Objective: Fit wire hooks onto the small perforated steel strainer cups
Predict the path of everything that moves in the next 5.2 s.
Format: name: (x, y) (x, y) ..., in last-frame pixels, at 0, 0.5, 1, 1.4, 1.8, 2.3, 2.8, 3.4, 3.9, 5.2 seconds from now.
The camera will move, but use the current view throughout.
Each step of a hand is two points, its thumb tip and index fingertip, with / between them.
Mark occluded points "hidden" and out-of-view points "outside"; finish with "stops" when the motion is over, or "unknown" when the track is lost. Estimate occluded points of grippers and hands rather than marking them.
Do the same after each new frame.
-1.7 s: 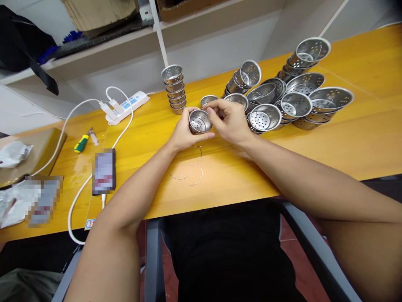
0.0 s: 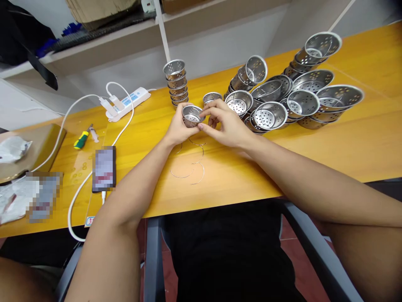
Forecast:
small perforated steel strainer cup: (192, 116) (196, 118) (197, 118) (211, 112) (215, 105) stops
small perforated steel strainer cup: (176, 77) (176, 77) (176, 77) (176, 77) (176, 77) (176, 77) (176, 77) (176, 77) (168, 92) (193, 116)
small perforated steel strainer cup: (174, 69) (174, 69) (174, 69) (174, 69) (174, 69) (174, 69) (174, 69) (174, 69) (167, 84) (202, 115)
stack of small steel strainer cups: (179, 94) (179, 94) (179, 94) (179, 94) (179, 94) (179, 94) (179, 94) (179, 94) (168, 104) (155, 103)
left hand: (205, 127)/(192, 108) (205, 130)/(196, 109) (200, 130)/(193, 110) (187, 120)/(188, 110) (181, 116)/(173, 102) (187, 122)/(184, 104) (181, 119)/(166, 97) (182, 120)/(165, 99) unknown
right hand: (196, 128)/(197, 119) (195, 134)/(191, 122) (194, 139)/(190, 140) (194, 135)/(192, 125) (195, 137)/(199, 119) (194, 138)/(195, 124) (194, 138)/(195, 125) (167, 83)/(180, 39) (159, 103)/(158, 80) (189, 124)/(194, 99)

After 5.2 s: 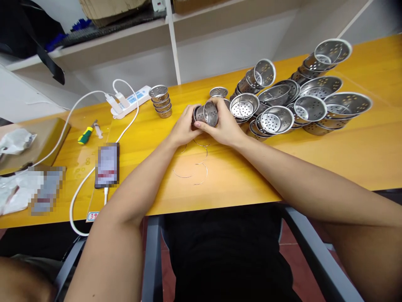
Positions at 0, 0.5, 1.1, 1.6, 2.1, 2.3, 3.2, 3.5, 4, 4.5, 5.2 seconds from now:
small perforated steel strainer cup: (199, 116) (186, 109) (187, 110) (187, 111) (187, 110) (188, 109) (190, 107) (194, 112) (203, 114) (205, 114) (202, 115)
small perforated steel strainer cup: (208, 115) (207, 123) stops
thin curved wire hook: (207, 152) (207, 152) (203, 154) (201, 156) (199, 145) (197, 140) (209, 101) (210, 99) (211, 108) (211, 110) (207, 114)
left hand: (205, 129)/(203, 107) (197, 112)/(184, 100) (195, 115)/(183, 103) (197, 117)/(184, 103) (197, 119)/(184, 102) (196, 121)/(185, 102) (203, 118)/(188, 95) (208, 123)/(196, 102) (218, 132)/(204, 100) (219, 131)/(208, 103) (216, 128)/(208, 108)
right hand: (195, 124)/(201, 99) (201, 133)/(198, 114) (212, 152)/(206, 156) (210, 160)/(207, 162) (209, 157)/(208, 157) (204, 149)/(194, 147) (208, 106)/(208, 106) (209, 105)/(211, 102) (208, 108)/(212, 108) (209, 108)/(211, 107) (203, 122)/(212, 115)

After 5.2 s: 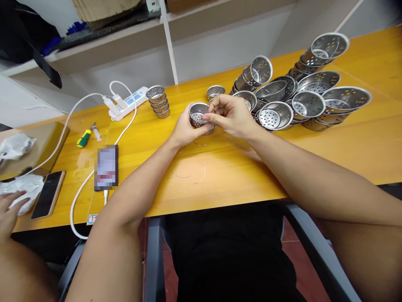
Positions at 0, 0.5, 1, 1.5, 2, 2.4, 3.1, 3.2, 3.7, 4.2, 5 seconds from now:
small perforated steel strainer cup: (199, 115) (199, 115) (193, 111) (194, 110) (197, 111) (187, 107) (181, 110) (182, 109) (197, 100) stops
small perforated steel strainer cup: (206, 125) (206, 125) (206, 125) (206, 125) (206, 125) (205, 124) (205, 127) (205, 127) (201, 127) (200, 130) (199, 113)
left hand: (213, 127)/(205, 108) (212, 126)/(203, 109) (206, 120)/(193, 99) (206, 119)/(193, 98) (208, 122)/(196, 98) (196, 115)/(182, 100) (185, 117)/(174, 103) (184, 117)/(173, 103) (190, 122)/(187, 115) (178, 122)/(178, 121) (189, 130)/(188, 134)
right hand: (200, 122)/(209, 115) (198, 123)/(207, 116) (203, 114)/(197, 107) (199, 120)/(193, 113) (198, 126)/(191, 115) (201, 128)/(197, 124) (204, 136)/(208, 139) (205, 135)/(208, 140) (204, 136)/(207, 137) (204, 139)/(206, 138) (202, 120)/(197, 115)

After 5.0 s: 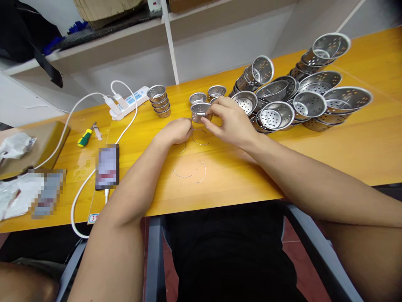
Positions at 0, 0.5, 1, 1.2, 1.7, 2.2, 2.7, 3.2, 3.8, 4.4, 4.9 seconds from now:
small perforated steel strainer cup: (201, 112) (201, 111) (184, 107) (187, 109) (189, 112) (191, 114) (188, 112) stops
thin curved wire hook: hidden hidden (198, 129) (200, 130) (204, 134) (212, 142) (203, 134) (197, 131) (248, 186) (195, 127) (202, 103)
thin curved wire hook: hidden hidden (194, 138) (194, 138) (198, 142) (228, 178) (228, 178) (228, 178) (228, 179) (197, 168) (197, 168)
left hand: (190, 130)/(189, 134) (192, 127)/(195, 111) (192, 114)/(185, 102) (194, 117)/(188, 104) (195, 119)/(189, 106) (197, 123)/(191, 108) (194, 122)/(185, 105) (196, 123)/(185, 102) (196, 122)/(185, 104) (196, 123)/(181, 102) (199, 123)/(186, 102)
right hand: (203, 119)/(198, 115) (203, 119)/(199, 117) (202, 132)/(202, 126) (210, 132)/(209, 134) (211, 135)/(211, 137) (219, 142)/(219, 138) (214, 140)/(207, 137) (198, 134)/(202, 132) (243, 181)/(235, 181) (197, 133)/(196, 130) (205, 107)/(206, 105)

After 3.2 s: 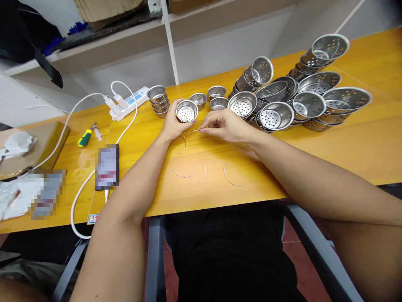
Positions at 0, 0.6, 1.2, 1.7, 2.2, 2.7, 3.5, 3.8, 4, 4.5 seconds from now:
small perforated steel strainer cup: (187, 112) (186, 112) (184, 112) (186, 112) (200, 116) (201, 116) (204, 118) (207, 118) (205, 118) (197, 115)
thin curved wire hook: (197, 131) (248, 186) (195, 127) (202, 103) (207, 105) (208, 107) (209, 113) (210, 115) (208, 116) (203, 114)
thin curved wire hook: (227, 178) (229, 179) (197, 168) stops
left hand: (196, 124)/(185, 102) (196, 122)/(184, 104) (196, 123)/(181, 102) (199, 123)/(186, 103) (212, 132)/(199, 103) (213, 131)/(200, 102) (216, 135)/(204, 106) (220, 135)/(207, 107) (218, 133)/(207, 107) (208, 121)/(202, 109)
right hand: (198, 134)/(202, 132) (243, 181)/(235, 181) (197, 133)/(196, 131) (205, 107)/(206, 105) (205, 108)/(206, 109) (206, 107)/(206, 108) (206, 109)/(208, 112) (209, 110)/(208, 111) (211, 112)/(209, 114) (205, 117)/(209, 115)

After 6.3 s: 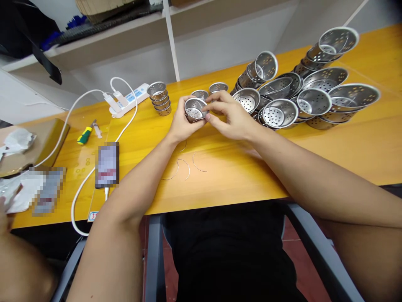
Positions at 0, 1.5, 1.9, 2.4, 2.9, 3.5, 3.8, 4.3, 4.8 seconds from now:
small perforated steel strainer cup: (195, 110) (203, 109) stops
stack of small steel strainer cups: (160, 98) (160, 98) (160, 98) (159, 98) (158, 104) (162, 108) (159, 106) (154, 106) (153, 106)
left hand: (208, 120)/(195, 96) (197, 121)/(194, 106) (189, 107)/(187, 102) (166, 108)/(146, 92) (170, 98)/(154, 95) (169, 96)/(160, 98) (169, 96)/(155, 95) (163, 97)/(147, 94) (161, 95)/(147, 94)
right hand: (202, 120)/(198, 115) (200, 132)/(201, 136) (197, 131)/(192, 123) (197, 133)/(192, 122) (197, 133)/(192, 132) (197, 133)/(193, 134) (197, 134)/(193, 134) stops

